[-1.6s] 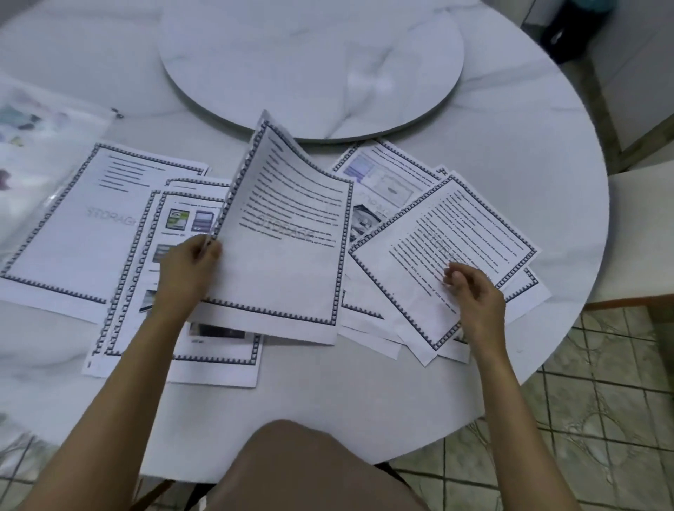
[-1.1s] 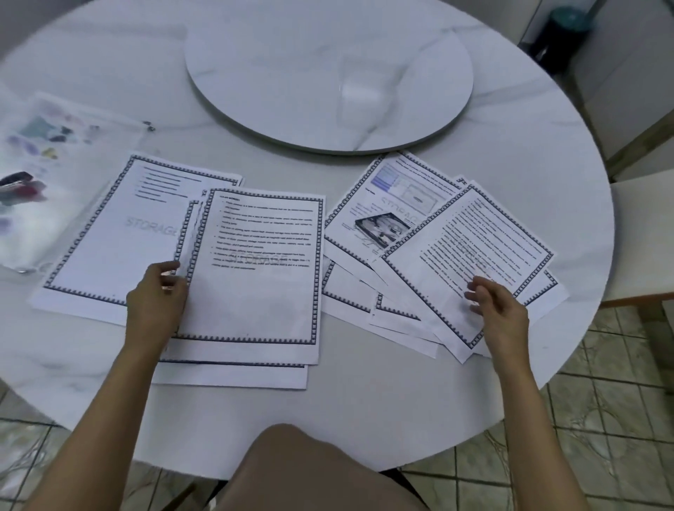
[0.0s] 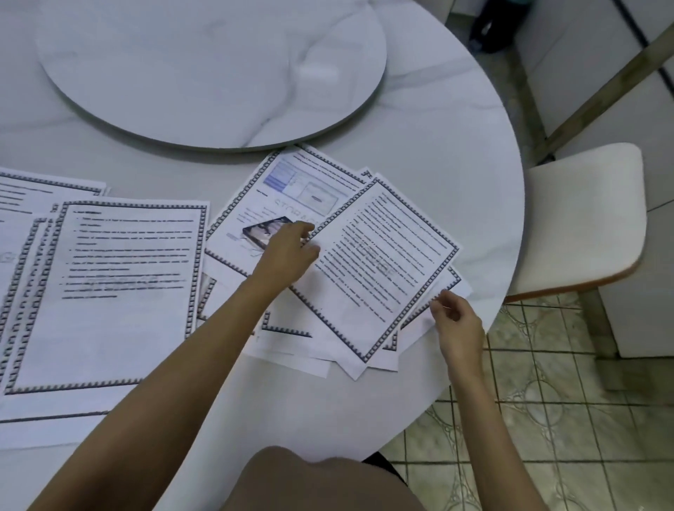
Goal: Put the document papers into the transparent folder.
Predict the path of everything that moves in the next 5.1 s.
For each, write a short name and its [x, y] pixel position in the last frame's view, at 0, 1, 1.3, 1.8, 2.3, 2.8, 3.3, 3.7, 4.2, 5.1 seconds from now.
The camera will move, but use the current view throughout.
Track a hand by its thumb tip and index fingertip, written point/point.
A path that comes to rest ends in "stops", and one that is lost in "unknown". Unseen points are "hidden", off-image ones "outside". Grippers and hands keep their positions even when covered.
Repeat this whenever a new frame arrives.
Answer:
bordered sheet full of text: [371, 263] [329, 244] [239, 250] [115, 295] [101, 282] stops
sheet with hard drive picture: [284, 205] [284, 205] [284, 205] [284, 205] [284, 205] [285, 224] [299, 219] [319, 207] [252, 245] [128, 299]
text sheet with two-column list: [305, 332] [305, 332] [305, 332] [305, 332] [305, 332] [305, 332] [305, 332] [305, 332] [356, 253] [330, 250]
left hand: [318, 243]/[311, 223] [272, 222]/[267, 235] [162, 243]/[159, 262] [20, 300]/[19, 299] [57, 260]/[56, 238] [243, 210]/[228, 188] [255, 205]/[241, 194] [278, 169]/[271, 168] [201, 215]/[202, 209] [99, 277]/[103, 261]
right hand: [433, 300]/[441, 289] [410, 257]/[399, 253] [357, 256]/[349, 251] [338, 277]/[335, 272] [352, 289]/[351, 282] [390, 280]/[395, 269] [400, 272]/[405, 261] [399, 267]/[406, 257] [375, 274]/[409, 258] [392, 259]/[381, 253]

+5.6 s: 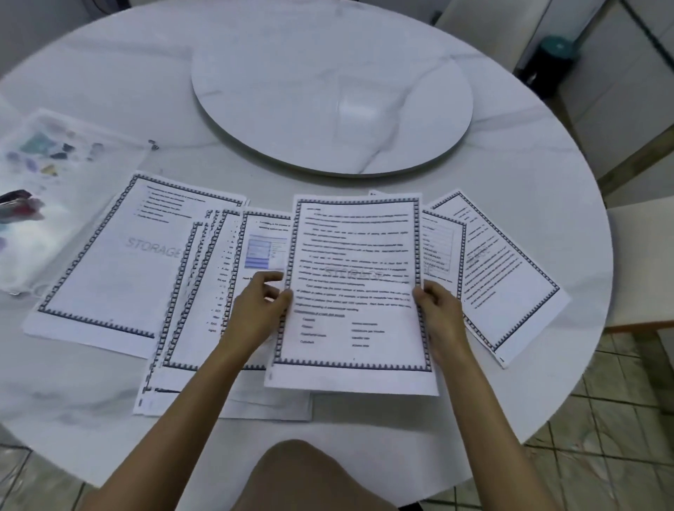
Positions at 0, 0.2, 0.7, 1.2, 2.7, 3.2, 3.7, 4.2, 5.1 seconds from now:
text sheet with two-column list: [355, 282] [315, 293] [269, 311] [276, 306] stops
sheet with printed table: [442, 253] [442, 253] [442, 253] [442, 253] [442, 253] [442, 253] [442, 253] [522, 259] [576, 209]
bulleted text sheet headed Storage: [490, 269] [490, 269] [490, 269] [490, 269] [490, 276] [548, 261] [607, 228] [505, 241] [443, 283]
left hand: [289, 284]/[282, 270] [252, 296]/[245, 280] [200, 310]/[192, 293] [316, 304]/[314, 279] [410, 313]/[397, 276] [413, 309]/[400, 276] [377, 273]/[364, 257] [374, 256]/[367, 258] [399, 268]/[395, 259]
right hand: [415, 288]/[406, 285] [396, 293]/[389, 285] [462, 293]/[456, 286] [509, 294]/[505, 286] [518, 264]/[530, 257] [613, 253]/[611, 250] outside [570, 250]/[567, 247] [492, 280]/[487, 275]

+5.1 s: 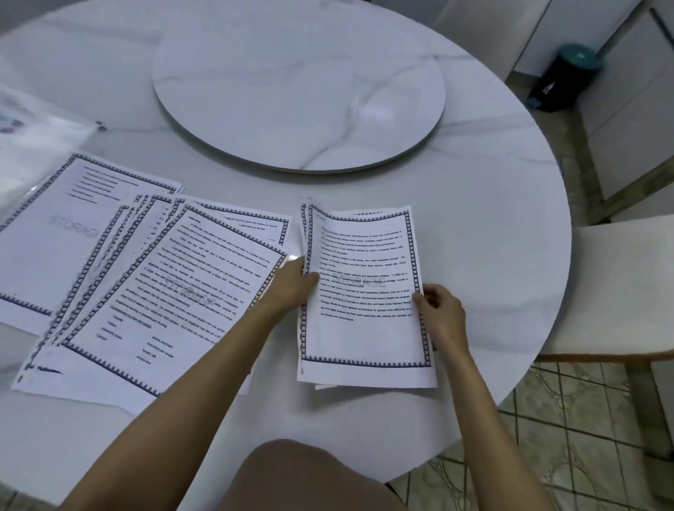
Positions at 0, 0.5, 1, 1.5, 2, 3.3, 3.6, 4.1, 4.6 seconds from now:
sheet with printed table: [353, 213] [296, 172] [410, 191] [483, 220] [475, 221] hidden hidden hidden hidden
bulleted text sheet headed Storage: [363, 290] [348, 274] [353, 293] [386, 303] [369, 314] [226, 309] [215, 321] [233, 284] [340, 326]
left hand: [315, 269]/[319, 260] [293, 259]/[297, 245] [148, 286]/[151, 268] [122, 307]/[95, 279] [115, 297]/[100, 300] [138, 299]/[155, 299] [156, 304]/[165, 282] [162, 282]/[174, 258] [146, 290]/[147, 273]
right hand: [417, 292]/[415, 286] [395, 277]/[388, 273] [393, 291]/[389, 296] [420, 324]/[417, 327] [406, 339]/[400, 342] [269, 303]/[274, 292] [262, 313]/[260, 306] [271, 310]/[288, 302] [386, 326]/[383, 318]

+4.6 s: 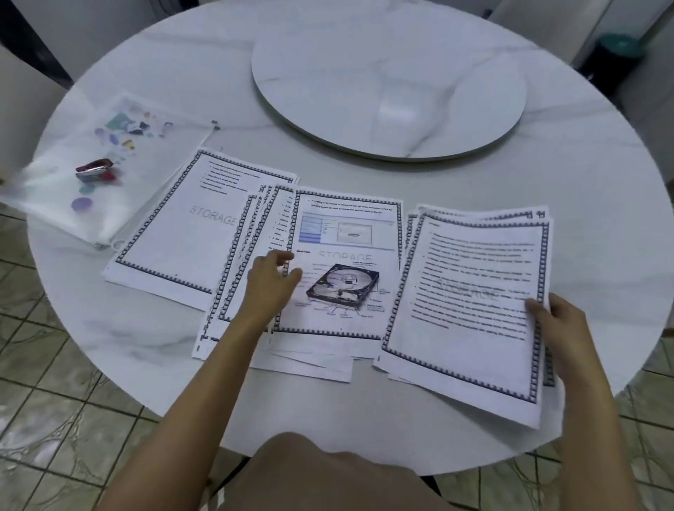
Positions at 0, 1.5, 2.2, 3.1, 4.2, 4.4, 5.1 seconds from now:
bordered sheet full of text: [269, 237] [269, 237] [269, 237] [269, 237] [269, 237] [331, 242] [402, 229]
bulleted text sheet headed Storage: [472, 300] [460, 285] [482, 233] [485, 204] [501, 213] [513, 219] [570, 201]
left hand: [300, 267]/[292, 253] [397, 269]/[388, 268] [427, 233]/[422, 214] [430, 266]/[412, 249] [282, 273]/[251, 249] [283, 268]/[251, 249] [328, 240]/[324, 239]
right hand: [528, 296]/[518, 290] [511, 277]/[502, 270] [544, 244]/[517, 240] [527, 253]/[524, 241] [539, 265]/[530, 270] [551, 273]/[538, 282] [625, 256]/[599, 253]

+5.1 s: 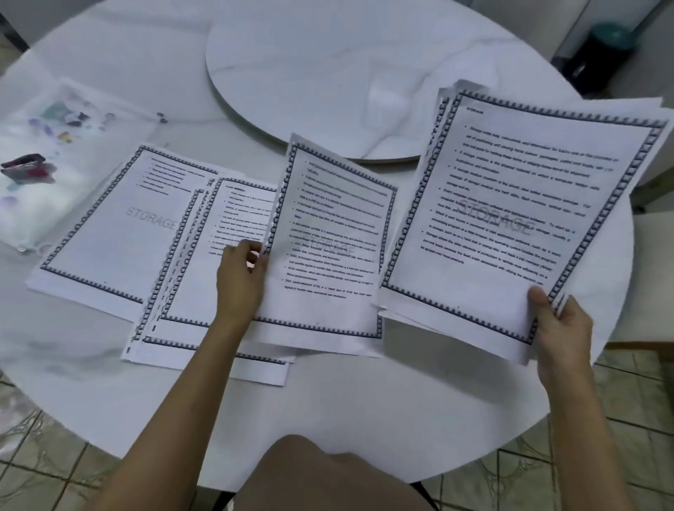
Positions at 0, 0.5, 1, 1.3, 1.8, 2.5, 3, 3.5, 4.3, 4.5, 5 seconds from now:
bordered sheet half filled with text: [223, 237] [223, 237] [223, 237] [253, 258] [253, 258] [264, 237] [261, 263] [219, 223] [423, 333] [450, 414] [450, 414]
bordered sheet full of text: [324, 248] [396, 292] [406, 331] stops
bulleted text sheet headed Storage: [505, 219] [529, 196] [496, 194] [487, 203] [486, 224] [525, 233] [510, 225] [500, 224] [554, 225] [533, 217] [465, 248]
sheet with memory card pictures: hidden hidden hidden hidden hidden [233, 348] [236, 347] [259, 279] stops
left hand: [263, 250]/[261, 248] [341, 272]/[336, 265] [239, 275]/[232, 261] [206, 286]/[170, 268] [186, 258]/[183, 261] [197, 208]/[193, 224] [207, 264]/[192, 261] [163, 225]/[172, 225] [346, 292]/[346, 283] [319, 295]/[320, 283] [213, 298]/[180, 280]
right hand: [548, 284]/[536, 272] [576, 258]/[559, 243] [548, 258]/[533, 249] [535, 272]/[522, 262] [524, 301]/[515, 290] [564, 314]/[554, 300] [546, 304]/[539, 294] [535, 300]/[534, 289] [588, 295]/[589, 286] [574, 289]/[564, 280] [488, 299]/[491, 295]

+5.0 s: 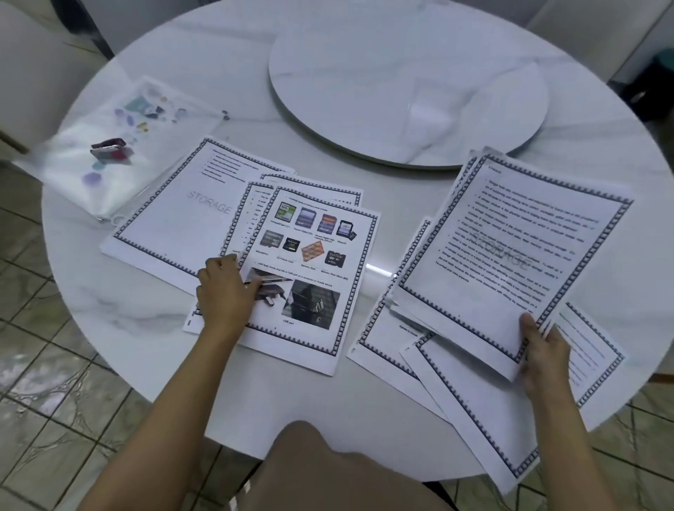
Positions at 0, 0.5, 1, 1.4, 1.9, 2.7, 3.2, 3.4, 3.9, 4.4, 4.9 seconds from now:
bulleted text sheet headed Storage: [505, 256] [492, 231] [559, 207] [571, 228] [534, 244] [496, 226] [393, 177] [324, 179] [279, 257] [283, 207] [290, 161]
sheet with memory card pictures: [303, 269] [302, 276] [358, 230] [411, 311] [426, 355] stops
sheet with numbered text lines: [253, 211] [253, 211] [253, 211] [253, 211] [282, 259] [251, 226] [199, 180] [190, 201] [174, 334] hidden hidden
left hand: [256, 279]/[229, 259] [250, 255]/[248, 253] [292, 229]/[293, 228] [356, 293]/[355, 285] [247, 264]/[217, 247] [189, 216]/[192, 222] [149, 194]/[158, 193] [170, 213]/[180, 214] [209, 257]/[223, 257] [216, 218]/[216, 198] [216, 201]/[215, 185]
right hand: [526, 309]/[529, 306] [507, 289]/[507, 285] [571, 292]/[568, 283] [579, 309]/[580, 297] [556, 313]/[552, 308] [519, 303]/[519, 296] [415, 246]/[420, 239] [355, 235]/[364, 232] [326, 281]/[324, 277] [329, 253]/[333, 248] [349, 214]/[342, 225]

